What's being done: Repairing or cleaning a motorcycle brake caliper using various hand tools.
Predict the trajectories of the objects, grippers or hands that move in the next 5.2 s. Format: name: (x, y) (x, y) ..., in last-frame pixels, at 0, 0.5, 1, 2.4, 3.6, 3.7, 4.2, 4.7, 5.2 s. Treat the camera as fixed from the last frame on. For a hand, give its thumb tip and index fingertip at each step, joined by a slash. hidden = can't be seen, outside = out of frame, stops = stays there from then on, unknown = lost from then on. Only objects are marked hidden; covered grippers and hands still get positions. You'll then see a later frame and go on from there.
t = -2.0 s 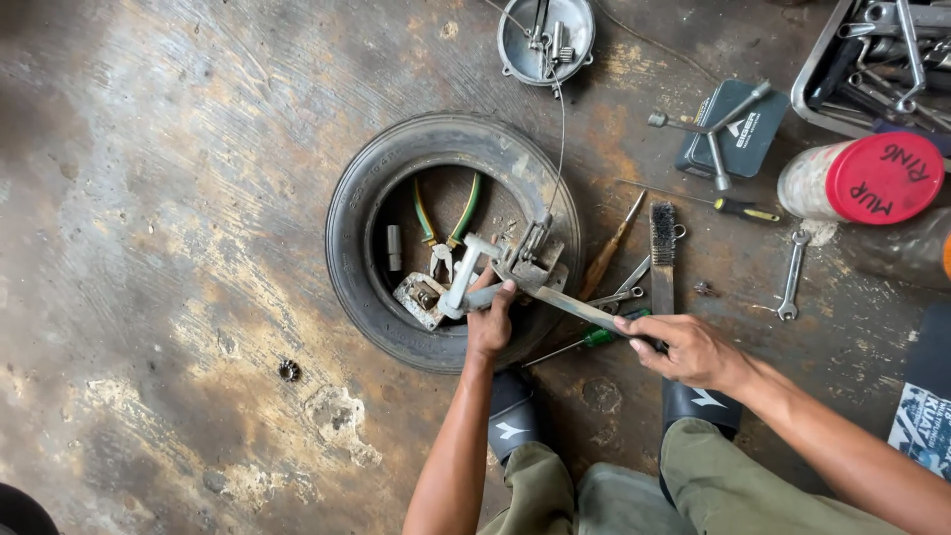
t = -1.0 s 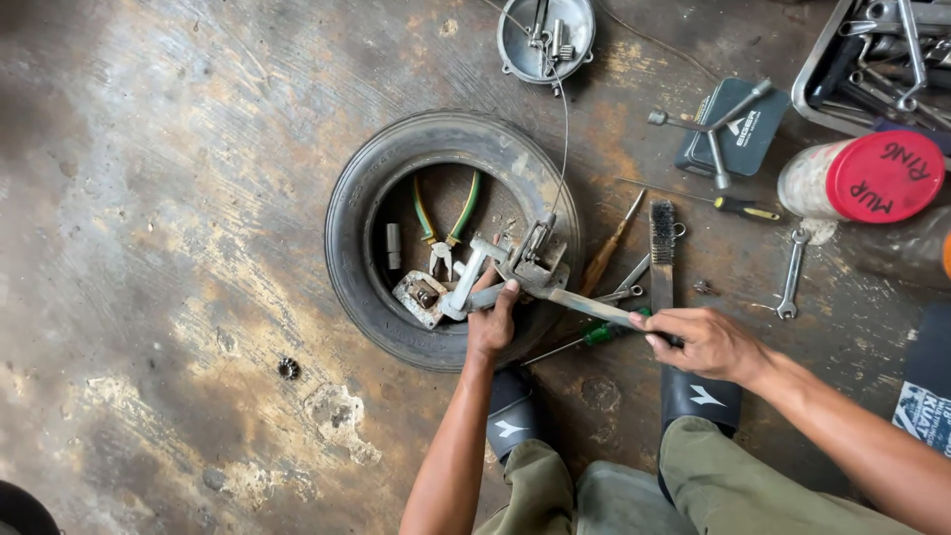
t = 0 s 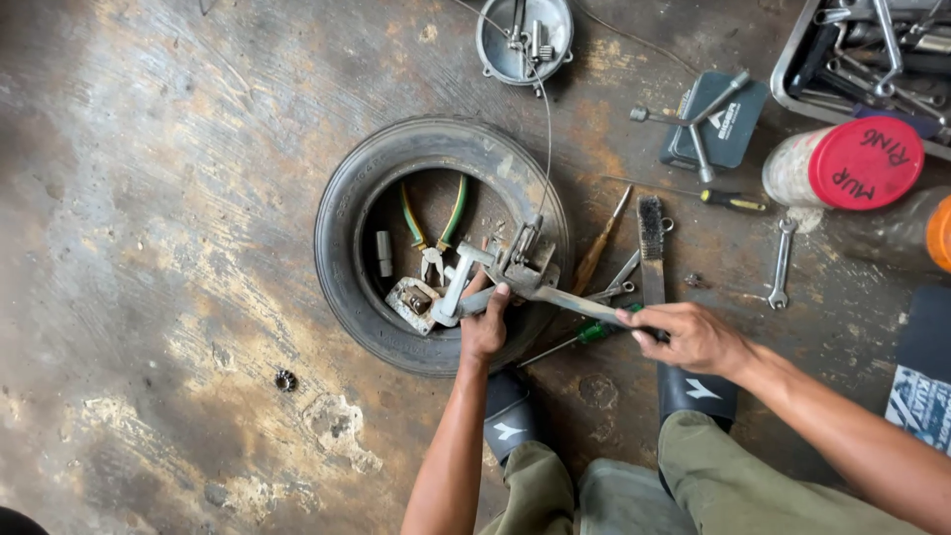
metal caliper assembly with lever and cable: (508, 276) (504, 271) (506, 273) (508, 272) (430, 284) (424, 288) (437, 284) (455, 286) (452, 290)
flat metal file with black and yellow handle: (608, 314) (606, 308) (618, 306) (618, 315) (616, 271) (614, 278) (596, 275) (587, 267) (590, 279)
left hand: (508, 283)/(500, 250) (506, 285)/(499, 255) (507, 282)/(499, 252) (509, 288)/(489, 249) (416, 304)/(419, 277) (417, 306)/(410, 262) (441, 308)/(412, 257) (453, 319)/(438, 271) (431, 312)/(434, 278)
right hand: (633, 336)/(628, 329) (631, 331)/(625, 324) (640, 332)/(635, 318) (655, 352)/(635, 329) (639, 315)/(630, 274) (634, 317)/(624, 277) (614, 317)/(605, 271) (602, 310)/(602, 252) (623, 298)/(598, 270)

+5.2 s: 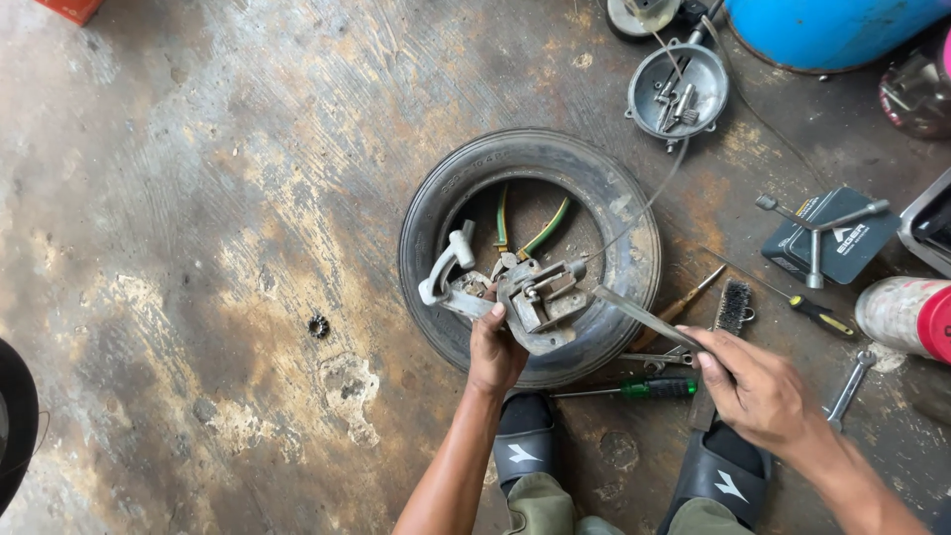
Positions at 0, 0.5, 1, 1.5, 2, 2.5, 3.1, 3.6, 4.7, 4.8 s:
metal caliper assembly with lever and cable: (525, 297) (522, 320) (527, 326) (532, 326) (528, 325) (524, 323) (526, 323) (534, 323) (529, 320) (524, 317)
flat metal file with black and yellow handle: (673, 333) (658, 328) (674, 331) (660, 336) (644, 343) (650, 344) (653, 342) (652, 350) (656, 345) (682, 341)
left hand: (500, 310)/(509, 281) (496, 313)/(513, 293) (506, 318)/(520, 299) (514, 317)/(529, 300) (504, 315)/(516, 296) (501, 317)/(521, 293) (505, 313)/(538, 295) (515, 316)/(541, 293) (513, 317)/(532, 292) (505, 314)/(525, 288)
right hand: (701, 362)/(686, 327) (698, 338)/(666, 316) (698, 344)/(674, 319) (687, 340)/(659, 322) (663, 346)/(643, 340) (670, 351)/(649, 330) (673, 350)/(649, 330) (671, 359)/(651, 339) (678, 348)/(655, 334) (708, 351)/(682, 330)

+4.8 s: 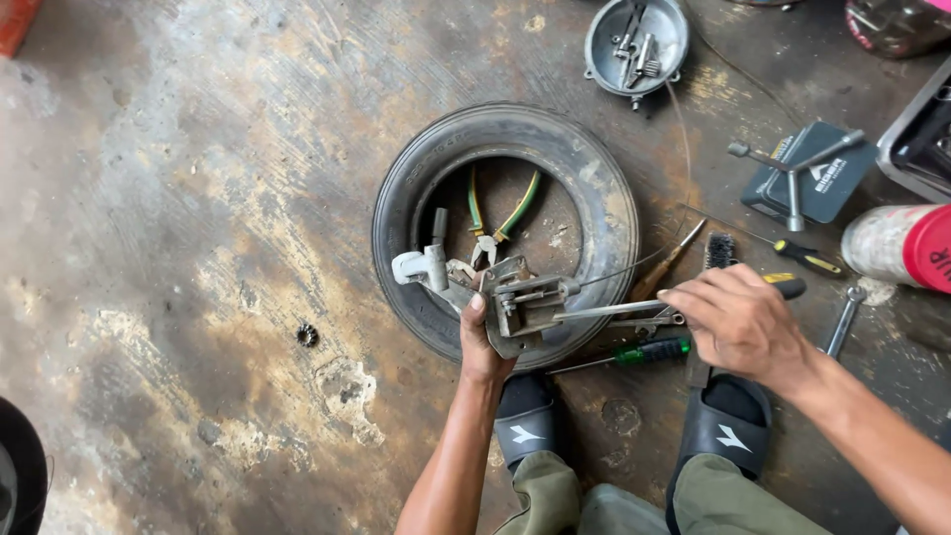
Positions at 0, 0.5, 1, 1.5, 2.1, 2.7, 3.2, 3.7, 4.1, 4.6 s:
flat metal file with black and yellow handle: (664, 303) (659, 302) (656, 299) (649, 302) (663, 304) (647, 310) (658, 307) (653, 308) (637, 313) (642, 309)
right hand: (691, 309)/(662, 292) (684, 303)/(655, 289) (683, 304)/(656, 285) (681, 306)/(650, 287) (690, 312)/(668, 294) (677, 310)/(647, 299) (689, 308)/(660, 294) (683, 306)/(654, 297) (672, 310)/(649, 301) (670, 307)/(644, 299)

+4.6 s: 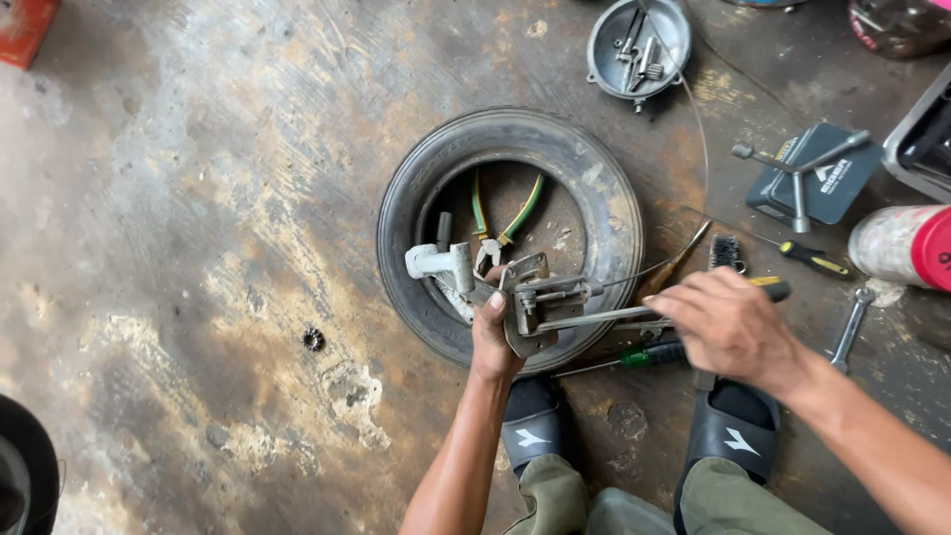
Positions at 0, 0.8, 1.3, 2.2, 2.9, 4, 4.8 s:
metal caliper assembly with lever and cable: (517, 299) (497, 300) (499, 302) (500, 293) (506, 281) (581, 235) (591, 225)
flat metal file with black and yellow handle: (649, 309) (685, 291) (662, 311) (647, 323) (626, 334) (680, 313) (672, 312)
left hand: (501, 299)/(521, 268) (470, 304)/(485, 267) (466, 296)/(513, 269) (465, 290)/(509, 267) (480, 272)/(511, 240) (562, 231)/(529, 227) (570, 219)/(560, 221)
right hand: (678, 308)/(652, 299) (715, 312)/(706, 289) (698, 331)/(694, 306) (676, 338)/(674, 317) (660, 361)/(638, 324) (700, 358)/(687, 312) (693, 357)/(677, 318)

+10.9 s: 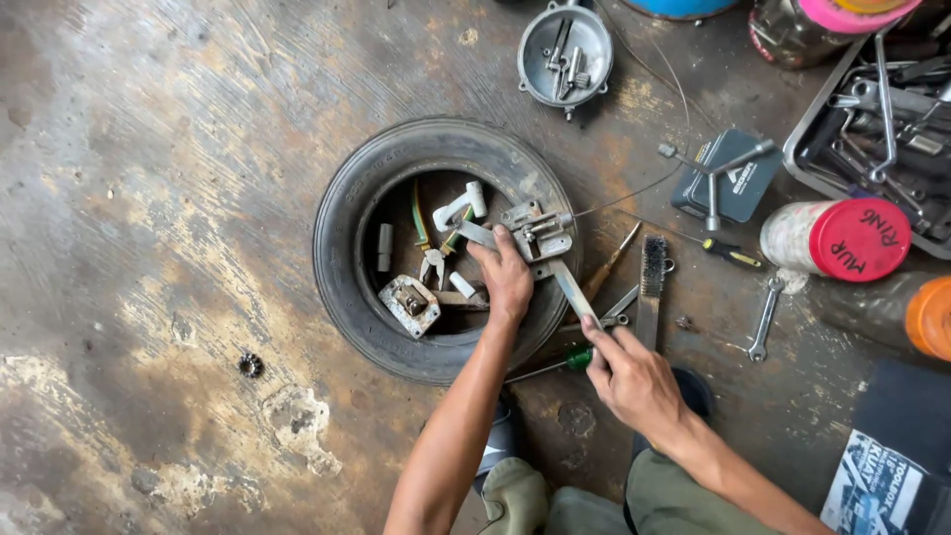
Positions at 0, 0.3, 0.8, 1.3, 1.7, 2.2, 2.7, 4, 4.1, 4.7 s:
metal caliper assembly with lever and cable: (520, 235) (524, 239) (526, 238) (524, 240) (520, 237) (522, 236) (521, 239) (484, 263) (484, 269) (477, 272)
flat metal file with black and yellow handle: (585, 314) (591, 322) (594, 327) (592, 326) (591, 316) (589, 323) (595, 323) (615, 318) (615, 322) (605, 309)
Y-shaped socket wrench: (712, 172) (712, 172) (712, 172) (712, 172) (712, 172) (712, 172) (712, 172) (676, 143) (670, 140) (658, 124)
left hand: (502, 226)/(489, 231) (503, 230)/(490, 234) (504, 234)/(494, 235) (502, 227)/(487, 232) (503, 224)/(480, 234) (501, 236)/(485, 237) (498, 235)/(487, 234) (452, 260)/(467, 257) (455, 262)/(475, 258) (464, 267)/(483, 263)
right hand: (599, 359)/(584, 338) (601, 360)/(585, 337) (608, 365)/(594, 332) (602, 360)/(590, 339) (601, 357)/(589, 335) (605, 363)/(593, 332) (604, 361)/(594, 331) (627, 366)/(621, 324) (626, 368)/(621, 325) (621, 364)/(616, 318)

